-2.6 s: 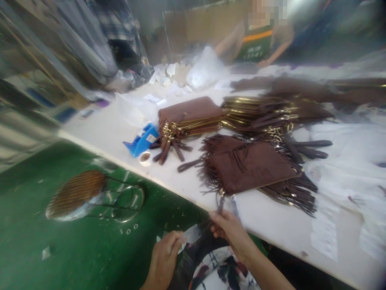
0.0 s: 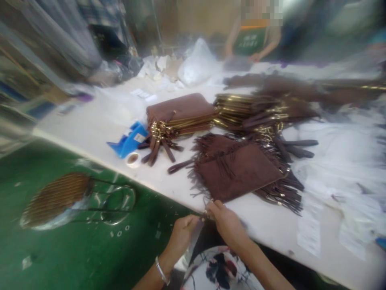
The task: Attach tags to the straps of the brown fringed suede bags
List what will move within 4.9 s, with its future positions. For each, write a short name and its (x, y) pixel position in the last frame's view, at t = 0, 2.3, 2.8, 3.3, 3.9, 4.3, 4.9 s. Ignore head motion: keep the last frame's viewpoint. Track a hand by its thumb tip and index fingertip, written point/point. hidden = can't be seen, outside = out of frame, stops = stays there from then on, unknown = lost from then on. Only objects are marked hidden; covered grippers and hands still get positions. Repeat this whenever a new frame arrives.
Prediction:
brown fringed suede bag: (237, 172) (236, 175) (234, 174) (234, 173) (234, 175) (235, 178) (234, 180)
clear plastic strap sleeve: (191, 242) (203, 220) (194, 219) (200, 214) (196, 237) (197, 240) (197, 248)
left hand: (200, 217)/(204, 223) (211, 223)/(208, 227) (195, 220)/(193, 229) (199, 218)/(203, 218) (203, 211)/(204, 217) (202, 216)/(200, 220) (203, 222)/(202, 226)

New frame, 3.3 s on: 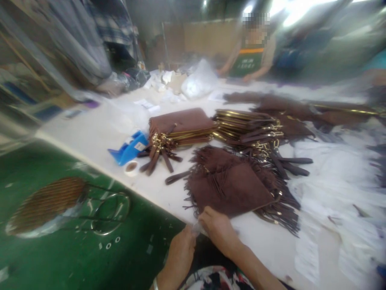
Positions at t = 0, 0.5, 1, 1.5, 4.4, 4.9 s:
clear plastic strap sleeve: (195, 230) (189, 256) (190, 259) (189, 269) hidden hidden
left hand: (193, 234)/(198, 235) (198, 227)/(199, 233) (197, 233)/(195, 237) (198, 239)/(196, 244) unknown
right hand: (204, 220)/(202, 225) (205, 220)/(203, 224) (209, 239)/(201, 232) (200, 241)/(200, 248) outside outside

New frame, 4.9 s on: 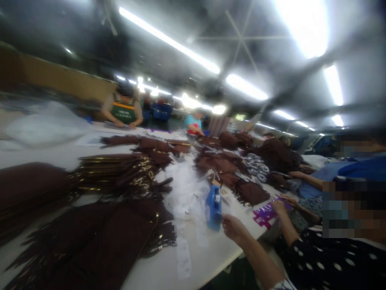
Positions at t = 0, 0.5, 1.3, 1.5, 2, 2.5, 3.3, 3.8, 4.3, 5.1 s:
brown fringed suede bag: hidden (84, 279) (83, 279) (84, 276) (80, 279) (82, 280) (83, 281) (92, 273) (95, 275) (93, 271)
right hand: (222, 216)/(222, 223) (195, 247)/(196, 248) outside outside outside outside outside outside outside outside

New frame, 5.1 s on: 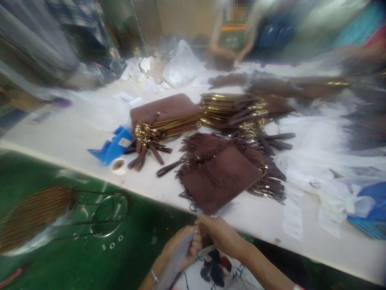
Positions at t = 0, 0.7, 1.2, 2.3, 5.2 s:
brown fringed suede bag: (220, 177) (220, 177) (221, 174) (218, 174) outside
clear plastic strap sleeve: (178, 258) (188, 257) (186, 269) (183, 268) hidden
left hand: (196, 227)/(197, 233) (192, 225)/(199, 231) (196, 263)/(190, 262) outside unknown
right hand: (211, 233)/(196, 228) (212, 238)/(196, 220) (194, 229)/(194, 236) (196, 220)/(193, 228) outside

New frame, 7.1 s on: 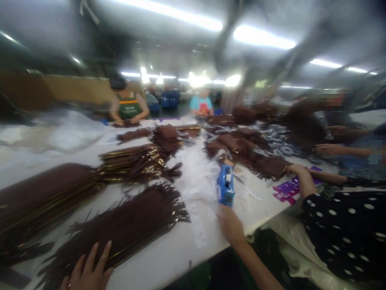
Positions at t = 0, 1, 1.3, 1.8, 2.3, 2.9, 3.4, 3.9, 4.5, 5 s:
clear plastic strap sleeve: hidden (210, 189) (210, 189) (215, 184) (212, 188) (209, 190) (206, 191) (197, 192) (160, 232) (131, 265)
left hand: (107, 263)/(109, 244) (208, 209)/(210, 196) (216, 206)/(214, 195) (216, 198)/(215, 189) (207, 186)/(206, 185) (205, 189)/(207, 192) (201, 187)/(201, 190) (197, 188)/(197, 192) (162, 221)/(162, 231) (131, 250)/(133, 266)
right hand: (220, 214)/(220, 206) (215, 186)/(216, 188) (217, 182)/(216, 185) (217, 180)/(219, 181) (213, 183)/(215, 185) (211, 185)/(211, 186) (216, 181)/(214, 183) (200, 192)/(202, 193) (174, 228)/(178, 232) (156, 245)/(163, 261)

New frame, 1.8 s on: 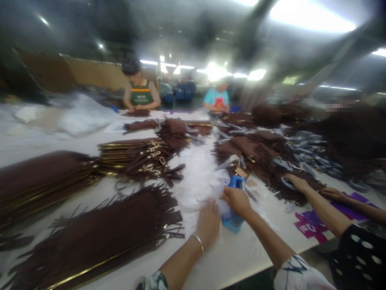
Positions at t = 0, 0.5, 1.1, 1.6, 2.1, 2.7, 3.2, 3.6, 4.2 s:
clear plastic strap sleeve: (221, 205) (215, 212) (211, 214) (207, 215) (194, 219) (128, 283) outside outside outside
left hand: (218, 219)/(219, 206) (210, 203)/(209, 200) (207, 205)/(208, 210) (202, 202)/(202, 206) (196, 205)/(195, 209) (142, 250)/(141, 261) (95, 284)/outside outside outside
right hand: (223, 196)/(226, 198) (217, 200)/(221, 203) (215, 201)/(215, 201) (222, 196)/(220, 198) (200, 211)/(202, 212) (156, 262)/(163, 265) (129, 283)/outside outside outside

